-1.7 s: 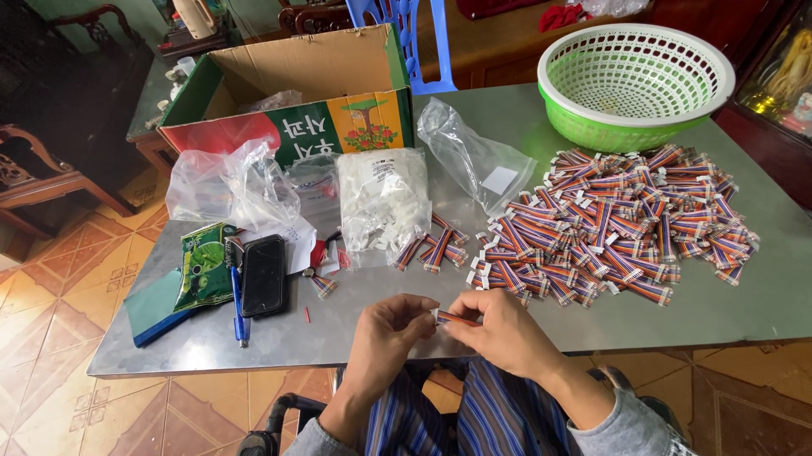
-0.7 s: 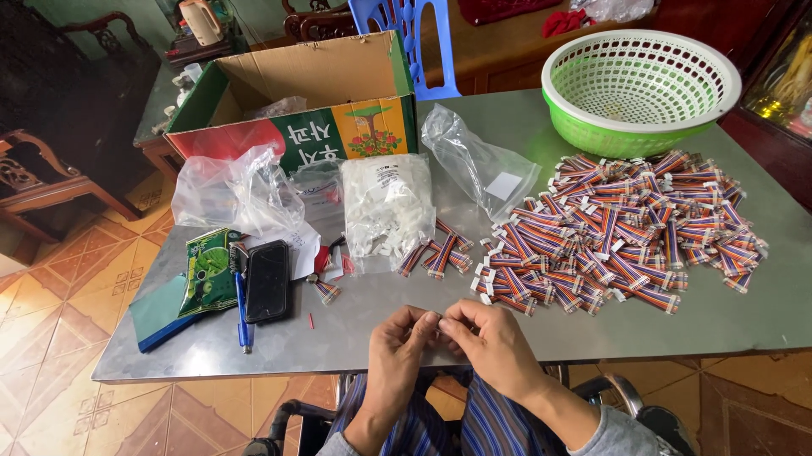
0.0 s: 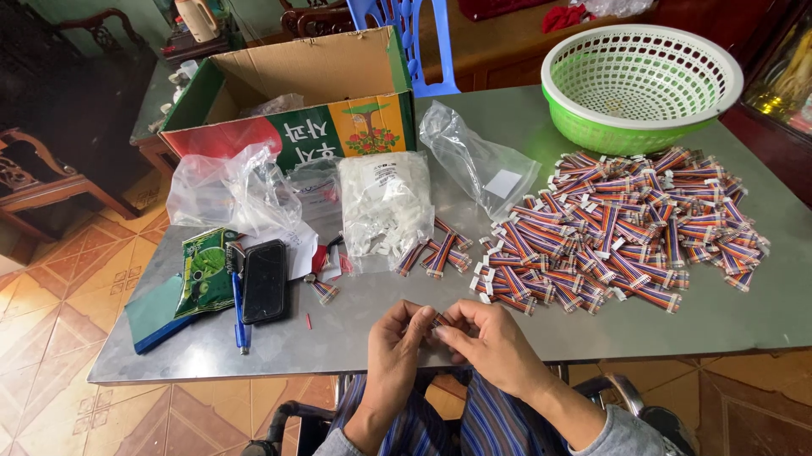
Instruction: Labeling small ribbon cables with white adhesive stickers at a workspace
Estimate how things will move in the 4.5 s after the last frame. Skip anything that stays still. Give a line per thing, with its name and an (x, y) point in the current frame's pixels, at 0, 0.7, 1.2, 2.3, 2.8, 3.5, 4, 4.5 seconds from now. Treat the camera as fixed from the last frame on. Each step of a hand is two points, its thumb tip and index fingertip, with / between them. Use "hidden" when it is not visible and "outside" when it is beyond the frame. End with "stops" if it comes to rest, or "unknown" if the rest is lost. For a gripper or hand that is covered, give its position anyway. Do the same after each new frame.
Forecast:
striped ribbon cable: (447, 324) (447, 324) (486, 297) (505, 261) hidden hidden hidden hidden
striped ribbon cable: (440, 253) (440, 253) (446, 253) (440, 293) (450, 309) (452, 348) (460, 368) (466, 361)
left hand: (429, 308)/(429, 331) (433, 311)/(434, 331) (447, 269)/(431, 267) (436, 319)/(448, 310) (450, 333)/(422, 326) (443, 340)/(440, 330) (450, 335)/(446, 339) (448, 326)/(444, 336)
right hand: (438, 328)/(442, 339) (436, 324)/(454, 346) (473, 299)/(482, 318) (490, 262)/(491, 247) (443, 332)/(441, 338) (437, 343)/(450, 357) (438, 353)/(447, 361) (446, 347)/(474, 358)

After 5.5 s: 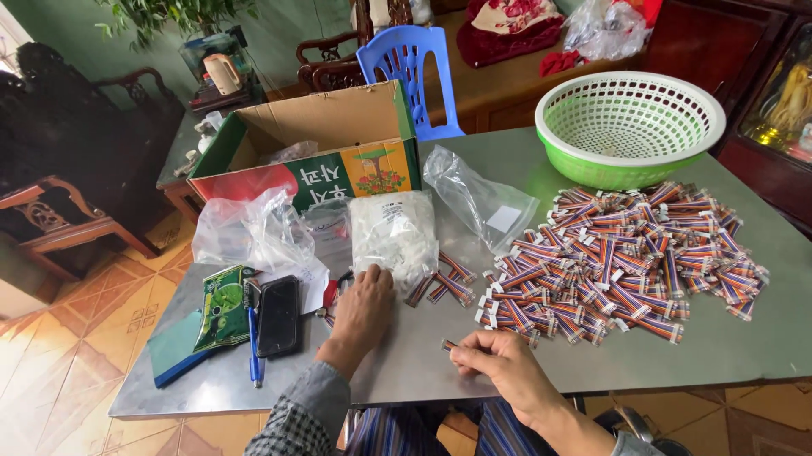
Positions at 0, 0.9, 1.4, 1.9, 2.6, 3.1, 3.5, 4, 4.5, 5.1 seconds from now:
left hand: (385, 294)/(385, 285) (433, 351)/(439, 344) (434, 351)/(441, 344) (436, 353)/(441, 349) (436, 363)/(443, 351) (439, 355)/(445, 347) (441, 355)/(445, 347) (430, 344)/(439, 358) (441, 348)/(445, 360) (436, 340)/(439, 360)
right hand: (453, 351)/(454, 363) (455, 358)/(454, 372) (455, 358)/(454, 372) (454, 361)/(465, 378) (457, 361)/(463, 379) (450, 356)/(458, 373) (451, 365)/(460, 376) (440, 364)/(447, 373) (446, 352)/(452, 372) (443, 358)/(454, 372)

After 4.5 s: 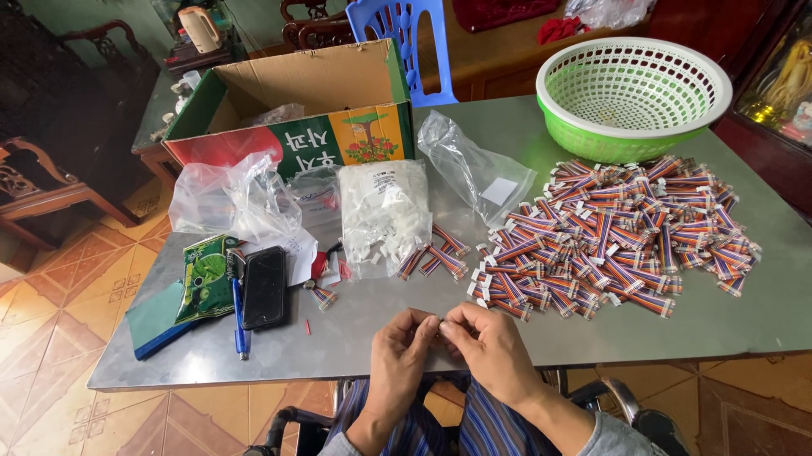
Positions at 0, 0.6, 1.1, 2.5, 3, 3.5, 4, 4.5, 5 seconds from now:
striped ribbon cable: (445, 328) (447, 325) (449, 321) (497, 279) hidden hidden hidden hidden hidden
striped ribbon cable: (448, 260) (448, 260) (448, 260) (440, 292) (448, 318) (444, 353) (449, 363) (461, 362) (456, 314)
left hand: (436, 319)/(440, 332) (431, 312)/(434, 332) (437, 310)/(436, 330) (436, 312)/(419, 307) (443, 343)/(421, 330) (431, 331)/(434, 327) (439, 332)/(436, 338) (449, 331)/(448, 335) (435, 301)/(433, 285)
right hand: (441, 323)/(448, 344) (438, 329)/(449, 343) (442, 322)/(451, 341) (472, 285)/(481, 267) (438, 330)/(447, 340) (430, 341)/(433, 348) (438, 347)/(449, 358) (438, 347)/(467, 356) (448, 314)/(446, 322)

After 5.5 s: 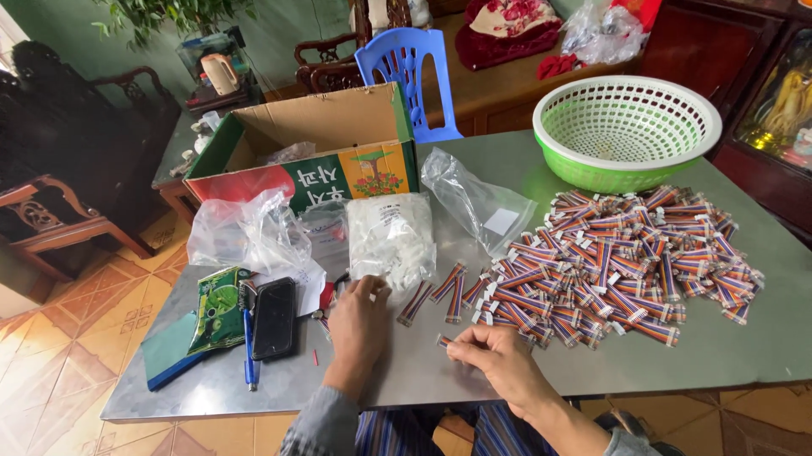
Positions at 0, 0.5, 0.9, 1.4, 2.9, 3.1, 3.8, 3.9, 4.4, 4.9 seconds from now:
left hand: (387, 289)/(384, 289) (436, 342)/(433, 340) (429, 337)/(437, 327) (432, 340)/(440, 331) (436, 356)/(446, 344) (438, 356)/(447, 345) (438, 354)/(447, 346) (437, 352)/(448, 345) (438, 355)/(446, 346) (433, 347)/(439, 361)
right hand: (449, 346)/(451, 358) (452, 344)/(453, 356) (453, 347)/(451, 358) (454, 349)/(455, 361) (455, 353)/(462, 369) (454, 354)/(458, 367) (451, 362)/(461, 375) (448, 362)/(454, 375) (447, 363)/(455, 373) (442, 359)/(443, 367)

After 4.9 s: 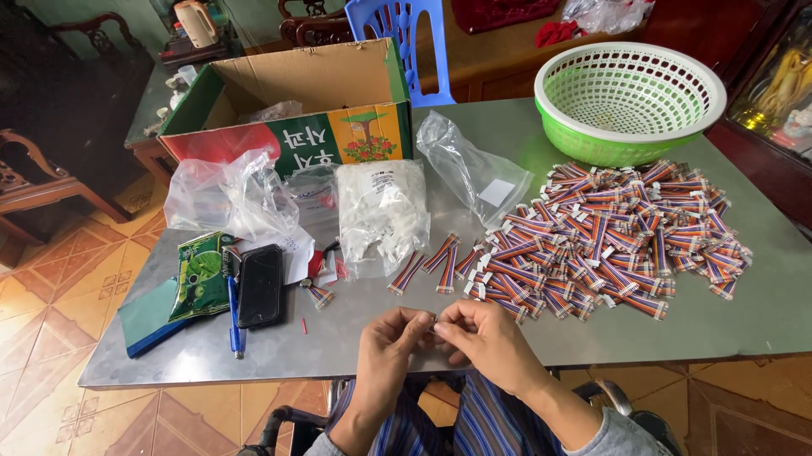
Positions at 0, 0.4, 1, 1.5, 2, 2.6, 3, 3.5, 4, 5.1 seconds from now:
striped ribbon cable: (447, 329) (441, 328) (442, 325) (457, 321) (486, 308) (471, 313) (499, 269) hidden hidden hidden
striped ribbon cable: (448, 269) (448, 269) (448, 269) (448, 269) (447, 279) (445, 292) (436, 286) (446, 304) (441, 323) (446, 357)
small white connector: hidden hidden hidden hidden (468, 299) (474, 277) (478, 262) hidden hidden hidden
left hand: (428, 316)/(433, 329) (431, 314)/(436, 329) (432, 314)/(431, 335) (445, 311)/(442, 333) (437, 274)/(441, 273) (440, 301)/(439, 321) (432, 315)/(444, 305) (444, 328)/(416, 322) (445, 347)/(415, 325) (438, 327)/(438, 336)
right hand: (436, 327)/(437, 336) (438, 320)/(441, 338) (433, 324)/(440, 343) (450, 324)/(457, 339) (475, 310)/(481, 324) (449, 312)/(460, 335) (483, 267)/(482, 263) (435, 330)/(442, 335) (430, 331)/(444, 348) (428, 343)/(436, 358)

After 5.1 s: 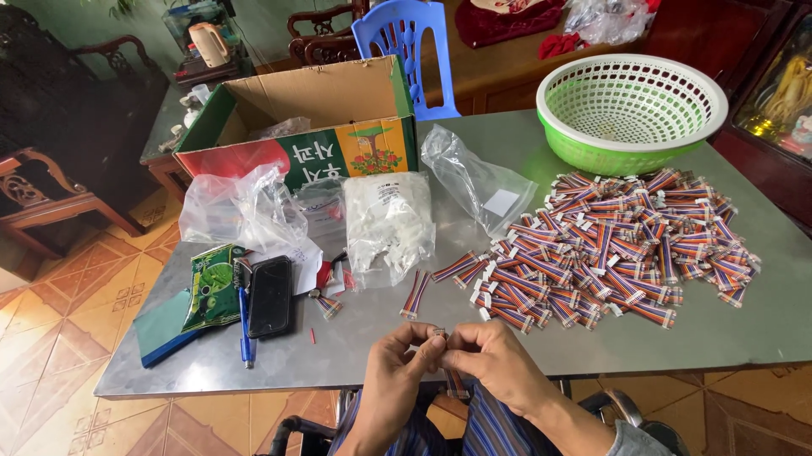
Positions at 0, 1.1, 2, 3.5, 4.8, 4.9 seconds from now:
striped ribbon cable: (450, 367) (451, 329) (463, 327) (460, 338) (461, 345) (462, 345)
left hand: (443, 337)/(443, 346) (439, 321)/(442, 318) (428, 322)/(437, 315) (432, 327)/(439, 322) (437, 339)/(443, 331) (437, 342)/(443, 331)
right hand: (433, 353)/(441, 368) (441, 328)/(445, 342) (449, 322)/(448, 336) (451, 337)/(451, 349) (456, 342)/(462, 362) (455, 342)/(462, 362)

